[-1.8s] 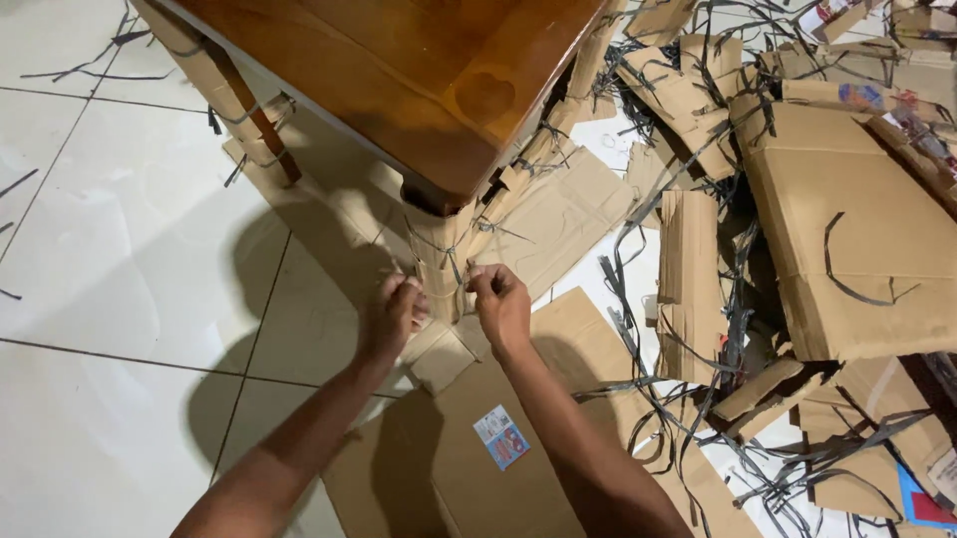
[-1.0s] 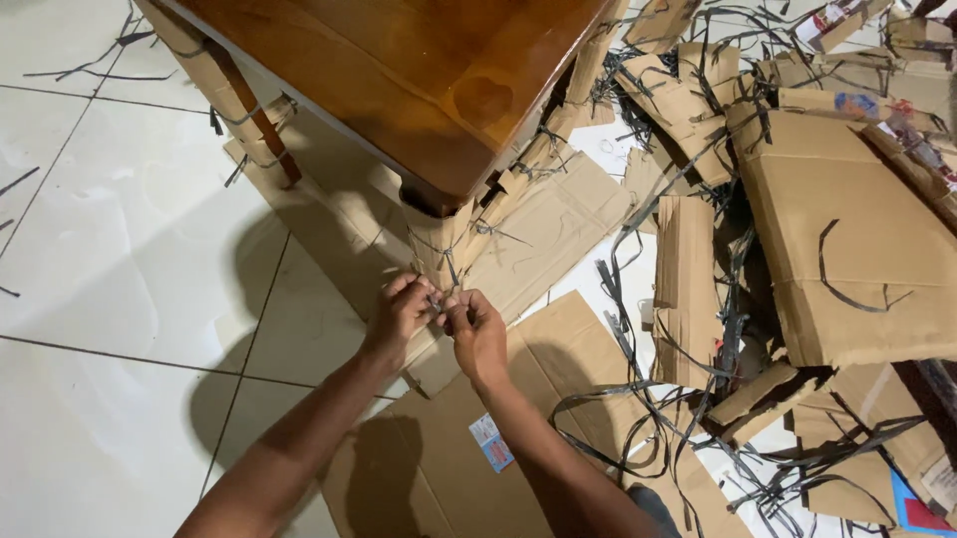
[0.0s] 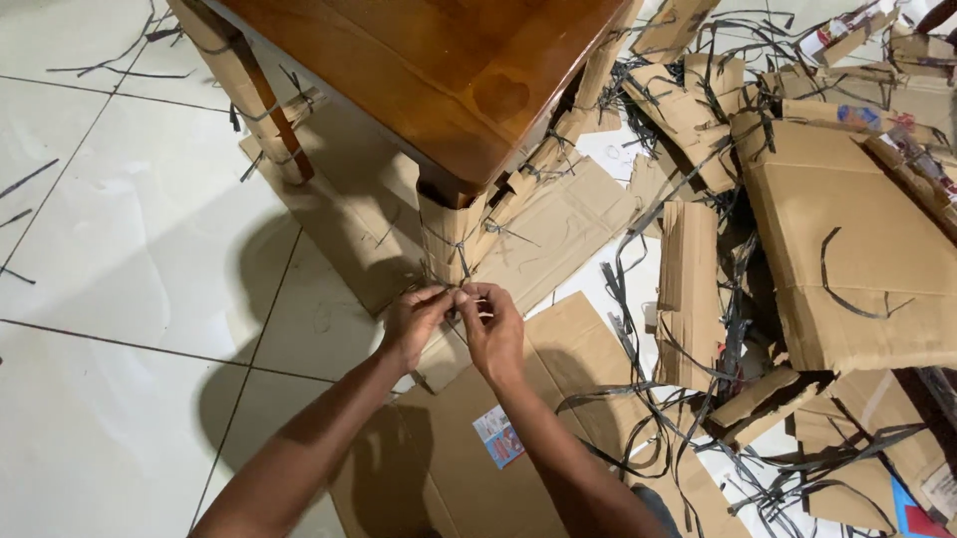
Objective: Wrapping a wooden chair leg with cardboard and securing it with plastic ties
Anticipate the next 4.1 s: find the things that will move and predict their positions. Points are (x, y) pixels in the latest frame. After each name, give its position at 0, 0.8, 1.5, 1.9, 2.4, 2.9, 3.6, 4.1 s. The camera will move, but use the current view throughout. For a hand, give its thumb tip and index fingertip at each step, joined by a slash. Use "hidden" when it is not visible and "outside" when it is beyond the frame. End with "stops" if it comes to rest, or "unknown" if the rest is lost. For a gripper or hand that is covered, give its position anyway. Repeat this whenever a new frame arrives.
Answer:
left hand: (468, 291)/(464, 292) (460, 307)/(459, 300) (452, 299)/(445, 303) (461, 304)/(460, 309) (455, 305)/(456, 309) (454, 302)/(452, 305) (446, 295)/(447, 293) (441, 296)/(442, 300)
right hand: (461, 293)/(465, 292) (465, 305)/(458, 299) (470, 319)/(465, 314) (481, 312)/(466, 301) (471, 301)/(460, 297) (462, 308)/(459, 300) (463, 299)/(462, 301) (457, 300)/(456, 298)

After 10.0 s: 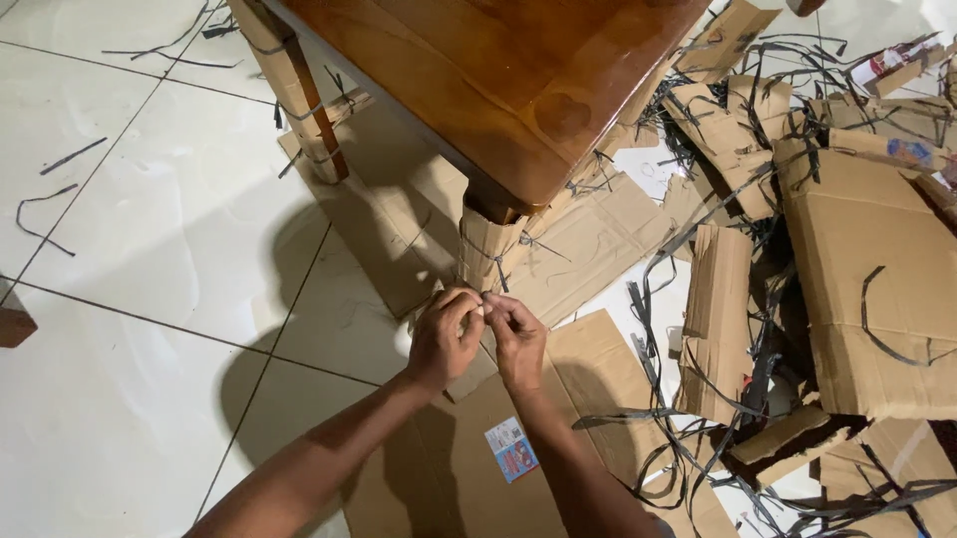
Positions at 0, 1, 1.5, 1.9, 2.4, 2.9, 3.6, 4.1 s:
short thin black plastic tie: (483, 302) (489, 298) (485, 295) (487, 293) (481, 297) (483, 296) (486, 311) (487, 323)
left hand: (476, 307)/(475, 321) (481, 297)/(475, 296) (480, 297)/(476, 295) (480, 298)/(479, 294) (474, 299)/(476, 294) (477, 300)/(482, 296) (474, 293)/(474, 301) (474, 297)/(474, 300)
right hand: (486, 304)/(487, 294) (492, 303)/(485, 299) (494, 299)/(493, 296) (484, 304)/(485, 303) (484, 300)/(484, 297) (484, 304)/(484, 301) (487, 312)/(495, 307) (488, 323)/(502, 322)

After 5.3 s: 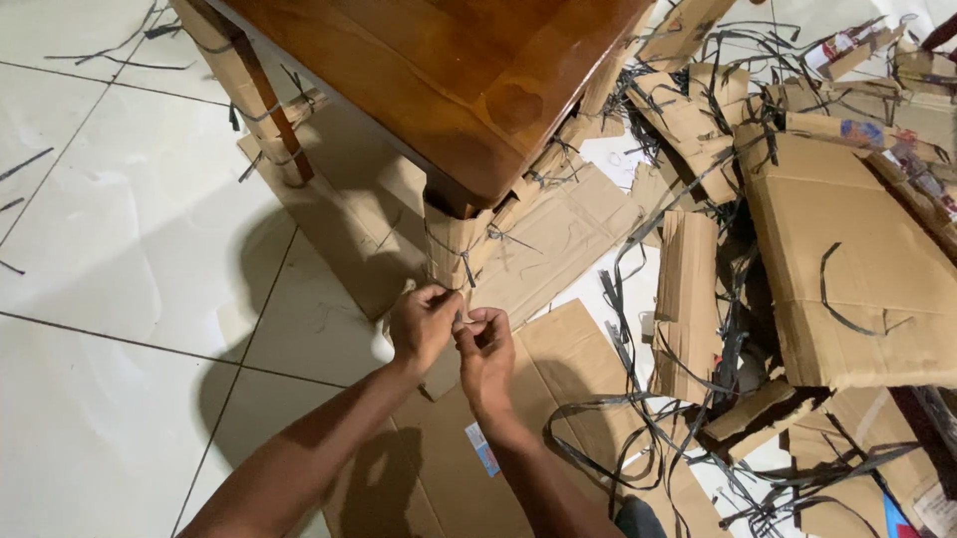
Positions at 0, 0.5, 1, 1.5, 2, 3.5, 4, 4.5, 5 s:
short thin black plastic tie: (462, 318) (513, 344) hidden hidden hidden hidden hidden hidden hidden
long black plastic tie: (552, 420) (552, 420) (552, 420) (603, 416) (581, 366) (738, 503) (752, 524) (775, 508) (732, 416)
left hand: (459, 303)/(461, 308) (464, 319)/(466, 319) (484, 339)/(487, 342) (520, 386)/(522, 384) (565, 371)/(562, 367) (654, 464)/(662, 460) (666, 477)/(679, 476) (693, 462)/(701, 455) (670, 345)/(675, 368)
right hand: (460, 329)/(470, 319) (508, 356)/(510, 356) (590, 374)/(591, 371) (629, 364)/(627, 353) (561, 386)/(561, 378) (715, 499)/(722, 498) (760, 531)/(765, 523) (757, 498)/(772, 476) (668, 445)/(670, 441)

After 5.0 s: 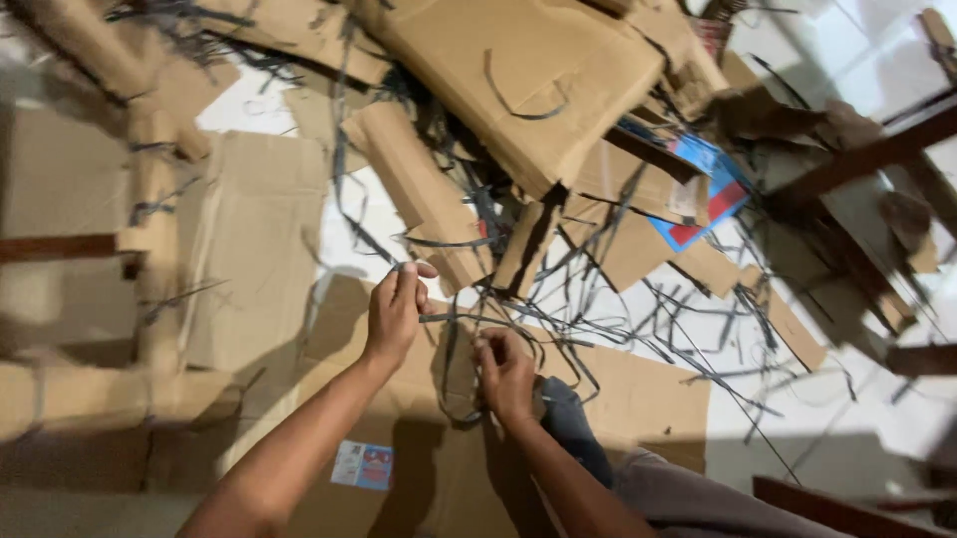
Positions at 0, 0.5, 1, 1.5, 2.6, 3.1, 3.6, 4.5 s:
long black plastic tie: (453, 320) (307, 340) (271, 352) (207, 417) (212, 412) (212, 411) (215, 422) (228, 416)
left hand: (410, 267)/(434, 279) (361, 372)/(368, 379) (208, 469)/(178, 459) (209, 422)/(160, 411) (208, 409)/(175, 388) (167, 408)/(169, 416) (185, 419)/(190, 420) (215, 411)/(230, 419)
right hand: (480, 340)/(480, 335) (290, 333)/(292, 338) (274, 342)/(273, 337) (225, 405)/(225, 375) (218, 422)/(207, 400) (213, 426)/(200, 402) (201, 428)/(204, 384) (242, 418)/(243, 427)

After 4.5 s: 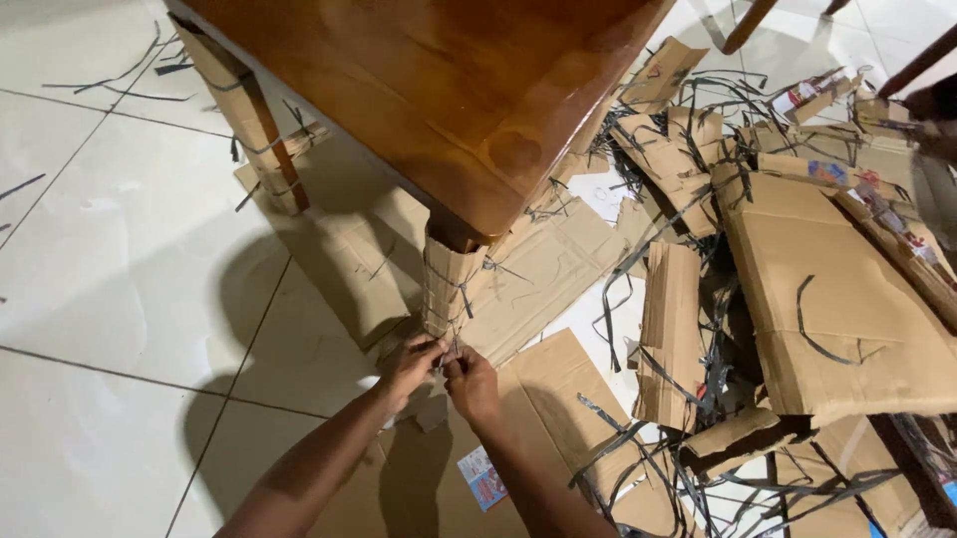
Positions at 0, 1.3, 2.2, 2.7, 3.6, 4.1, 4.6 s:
left hand: (446, 341)/(443, 353) (438, 362)/(436, 350) (434, 356)/(434, 343) (440, 356)/(441, 352) (439, 341)/(441, 347) (441, 337)/(443, 341) (446, 360)/(441, 348)
right hand: (449, 360)/(445, 366) (434, 343)/(435, 348) (442, 348)/(441, 355) (451, 356)/(452, 359) stops

